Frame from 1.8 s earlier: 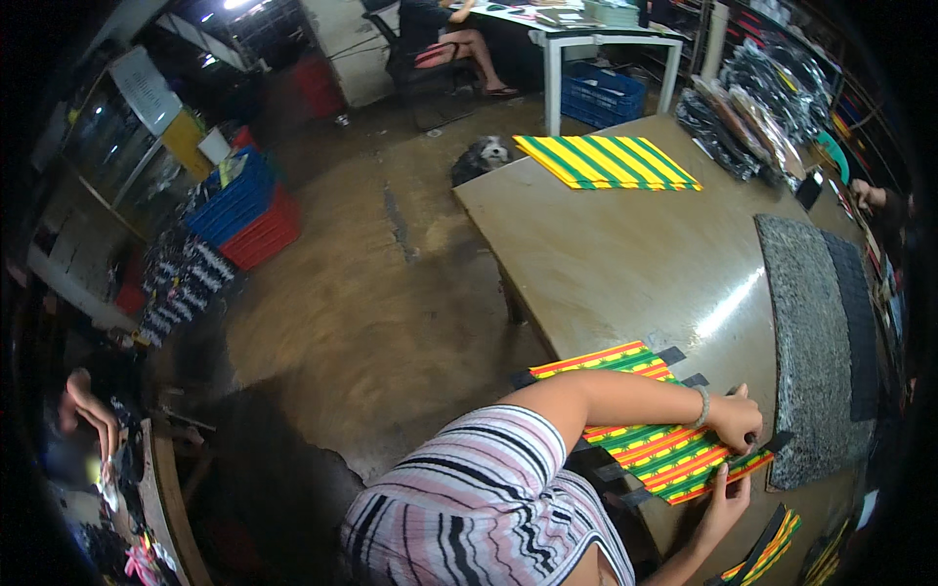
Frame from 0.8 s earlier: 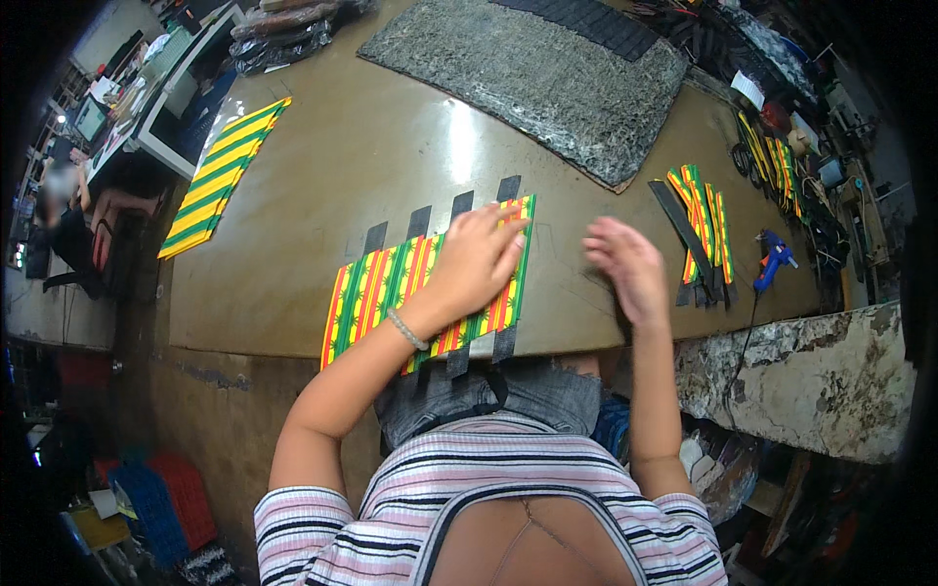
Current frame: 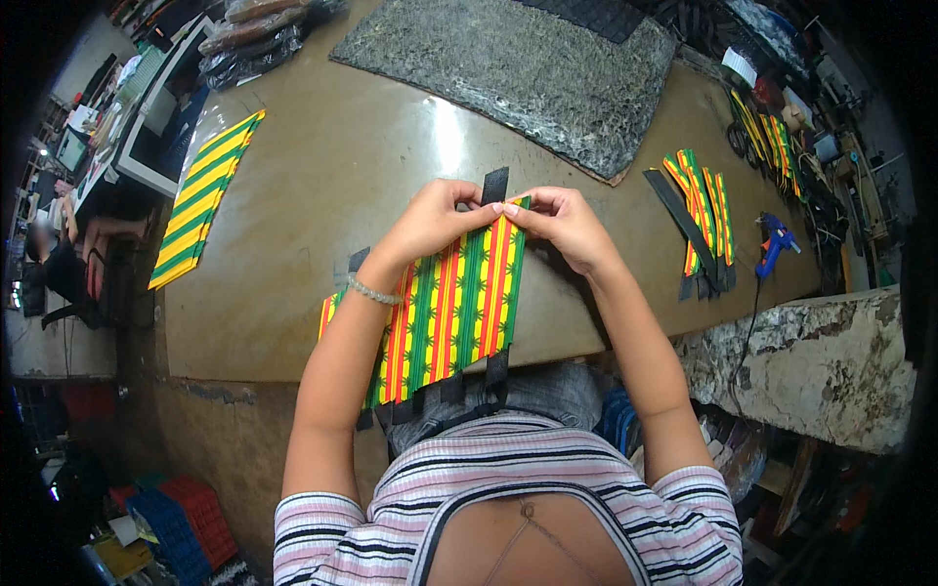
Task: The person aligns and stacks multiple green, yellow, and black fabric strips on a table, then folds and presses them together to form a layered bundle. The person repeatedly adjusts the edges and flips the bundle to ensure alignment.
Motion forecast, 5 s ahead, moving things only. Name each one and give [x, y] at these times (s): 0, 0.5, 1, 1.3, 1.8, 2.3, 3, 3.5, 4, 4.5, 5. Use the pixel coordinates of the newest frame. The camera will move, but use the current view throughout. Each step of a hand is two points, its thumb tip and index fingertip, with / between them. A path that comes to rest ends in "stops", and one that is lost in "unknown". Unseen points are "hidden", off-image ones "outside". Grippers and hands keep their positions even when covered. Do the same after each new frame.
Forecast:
panel of joined green, yellow and red strips: [437, 305] [425, 314] [415, 312] [409, 304] [415, 311] [413, 315] [421, 311] [433, 304] [462, 297] [463, 306] [447, 314]
patterned strip with black backing: [511, 278] [502, 294] [503, 318] [480, 363] [533, 275] [600, 240] [680, 220] stops
patterned strip with black backing: hidden hidden hidden hidden hidden hidden [489, 266] [502, 261] [532, 261] [532, 274] [525, 310]
left hand: [499, 209]/[486, 223] [501, 199]/[484, 211] [484, 210]/[477, 167] [489, 280]/[489, 237] [491, 286]/[488, 237] [498, 318]/[490, 267] [463, 257]/[431, 196] [466, 212]/[469, 190] [518, 201]/[514, 204] [522, 204]/[517, 211] [520, 210]/[510, 208]
right hand: [508, 212]/[503, 214] [489, 264]/[497, 215] [504, 316]/[501, 295] [479, 377]/[470, 374] [503, 332]/[510, 316] [588, 299]/[601, 267] [486, 221]/[500, 178] [502, 204]/[493, 199] [529, 194]/[529, 199] [526, 211]/[533, 205] [521, 297]/[516, 285]

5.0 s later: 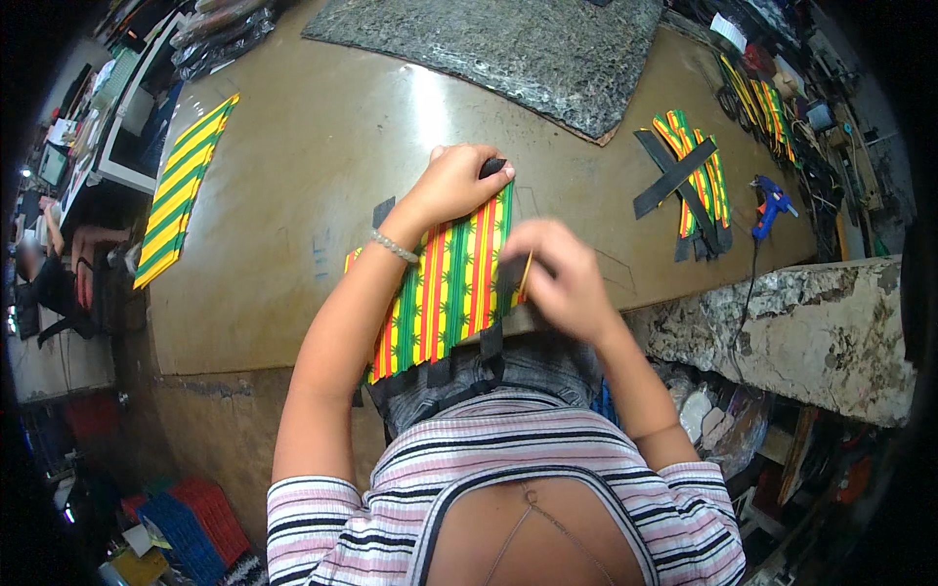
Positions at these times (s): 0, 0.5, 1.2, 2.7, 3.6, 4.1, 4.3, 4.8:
panel of joined green, yellow and red strips: [435, 286] [428, 268] [432, 266] [446, 282] [443, 284] stops
patterned strip with black backing: [516, 275] [539, 188] [699, 166] stops
left hand: [506, 174]/[496, 173] [496, 264]/[502, 221] [493, 267]/[493, 222] [502, 189]/[481, 180] [501, 187]/[480, 180] [509, 178]/[499, 191] [504, 187]/[480, 180] [499, 198]/[476, 200]
right hand: [511, 262]/[505, 249] [519, 245]/[517, 243] [677, 147]/[657, 146] [511, 173]/[507, 173] [509, 175]/[504, 175] [512, 172]/[509, 172] [516, 177]/[507, 175] [510, 191]/[513, 190]

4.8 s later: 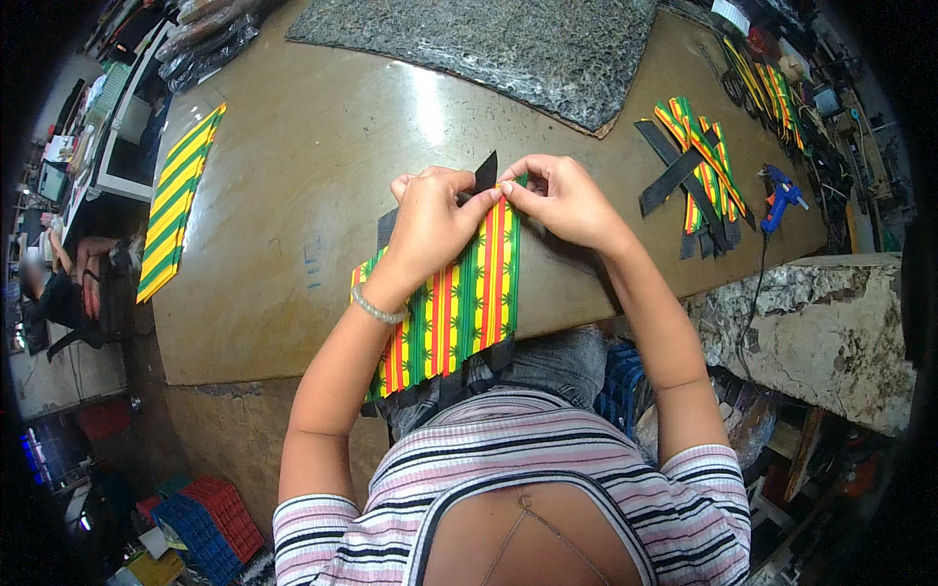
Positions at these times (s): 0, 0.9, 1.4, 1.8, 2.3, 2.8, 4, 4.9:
panel of joined green, yellow and red strips: [440, 297] [433, 299] [422, 276] [423, 284] [427, 275] stops
patterned strip with black backing: [506, 267] [503, 291] [503, 266] [487, 233] [537, 237] [525, 230] [548, 223] [597, 296]
left hand: [492, 199]/[469, 202] [484, 185]/[470, 145] [483, 266]/[478, 210] [481, 265]/[476, 211] [484, 266]/[501, 234] [526, 292]/[544, 267] [568, 269]/[570, 254] [588, 236]/[582, 216]
right hand: [503, 191]/[507, 189] [502, 270]/[492, 236] [498, 258]/[494, 237] [503, 288]/[510, 271] [541, 247]/[528, 243] [550, 307]/[536, 269] [585, 275]/[572, 244] [617, 212]/[603, 178]

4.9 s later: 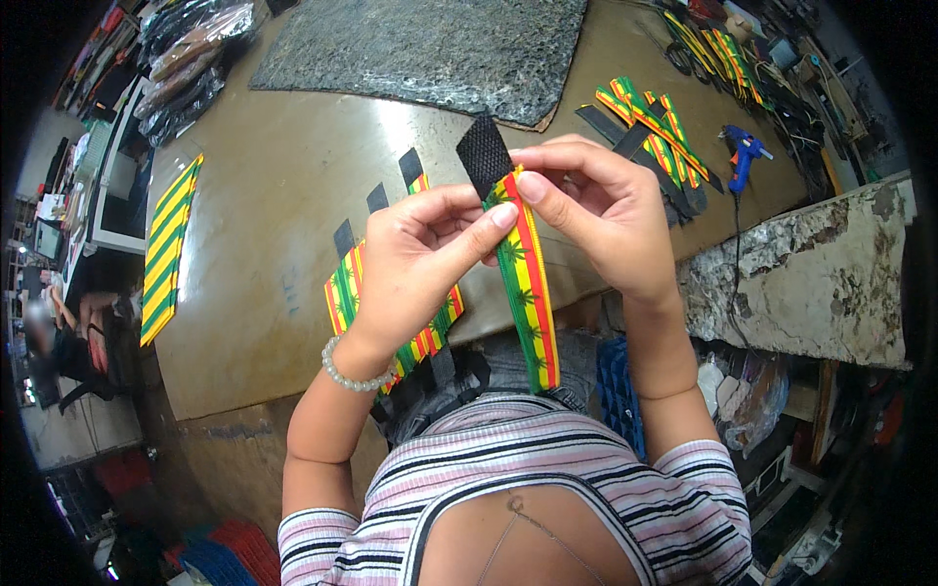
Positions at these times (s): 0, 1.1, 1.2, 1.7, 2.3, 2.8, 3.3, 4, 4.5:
patterned strip with black backing: [525, 271] [499, 263] [499, 264] [495, 273] [484, 271] [479, 278] [467, 279] [467, 270] [473, 274]
left hand: [505, 216]/[502, 200] [487, 246]/[491, 227] [488, 247]/[492, 229] [477, 288]/[486, 272] [470, 261]/[469, 242] [471, 251]/[436, 184] [454, 250]/[420, 186] [460, 243]/[428, 183] [462, 231]/[432, 173]
right hand: [524, 186]/[509, 159] [502, 197]/[497, 193] [502, 196]/[497, 193] [497, 252]/[487, 223] [493, 234]/[484, 219] [488, 228]/[477, 220] [473, 239]/[462, 224] [475, 230]/[463, 216] [472, 231]/[467, 220]

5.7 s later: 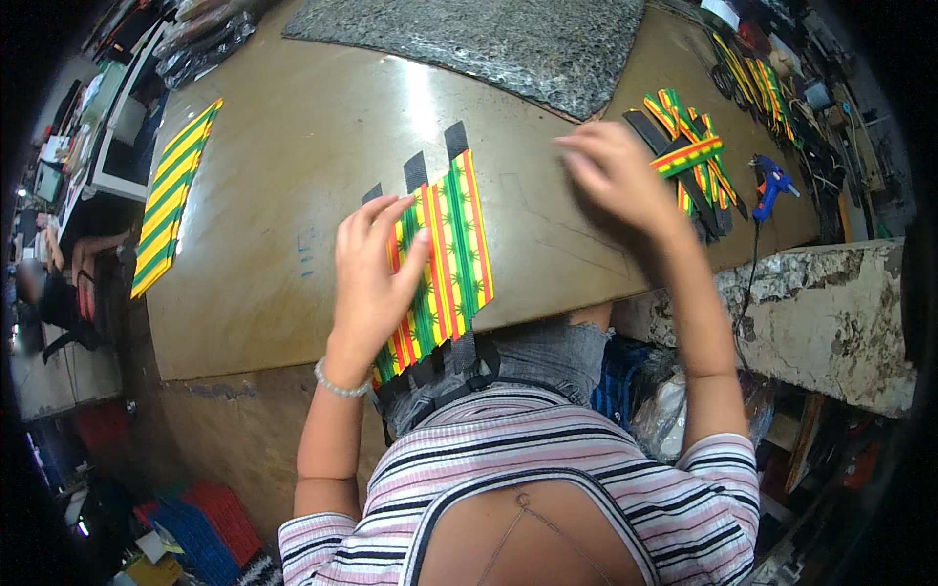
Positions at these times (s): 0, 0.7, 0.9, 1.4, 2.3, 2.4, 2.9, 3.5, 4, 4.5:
panel of joined green, yellow and red strips: [434, 267] [427, 272] [441, 265] [458, 276] [450, 282] [449, 284] [438, 279] [427, 255] [429, 260] [430, 277]
patterned strip with black backing: hidden [490, 228] [501, 225] [510, 245] [512, 243] [511, 247] [512, 220] [446, 227] [727, 138] hidden
left hand: [418, 236]/[408, 200] [452, 193]/[447, 185] [468, 177]/[460, 183] [478, 184]/[477, 193] [486, 189]/[482, 198] [483, 190]/[480, 197] [483, 170]/[473, 171] [482, 270]/[484, 222] [479, 247]/[472, 195] [433, 204]/[410, 150]
right hand: [573, 163]/[564, 141] [464, 163]/[461, 158] [474, 163]/[477, 169] [485, 180]/[487, 183] [493, 187]/[493, 187] [494, 180]/[495, 177] [500, 226]/[493, 211] [487, 280]/[482, 261] [726, 127]/[724, 114] [469, 201]/[468, 163]

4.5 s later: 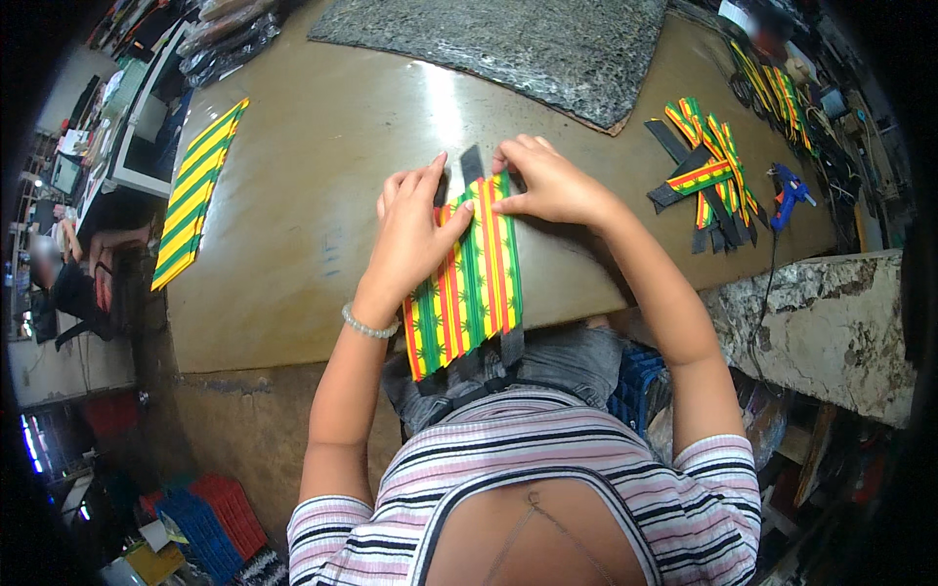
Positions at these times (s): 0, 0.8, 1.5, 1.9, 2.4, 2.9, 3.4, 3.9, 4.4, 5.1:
panel of joined green, yellow and red strips: [462, 281] [467, 276] [471, 286] [459, 285] [451, 268] [455, 257] [455, 277] [445, 273] [469, 274] [476, 280]
patterned strip with black backing: [507, 256] [517, 260] [517, 269] [512, 255] [527, 233] [653, 204] [717, 184] stops
left hand: [466, 210]/[443, 156] [499, 190]/[491, 203] [505, 195]/[494, 199] [493, 178]/[470, 185] [487, 233]/[482, 184] [497, 281]/[507, 237] [447, 226]/[440, 182] [467, 198]/[470, 179] [486, 191]/[480, 195] [485, 188]/[478, 190]
right hand: [500, 208]/[499, 170] [516, 187]/[502, 194] [505, 195]/[508, 184] [492, 241]/[501, 185] [515, 268]/[510, 254] [655, 253]/[652, 226] [480, 225]/[457, 171] [482, 175]/[466, 143] [495, 185]/[490, 188] [499, 189]/[503, 181]

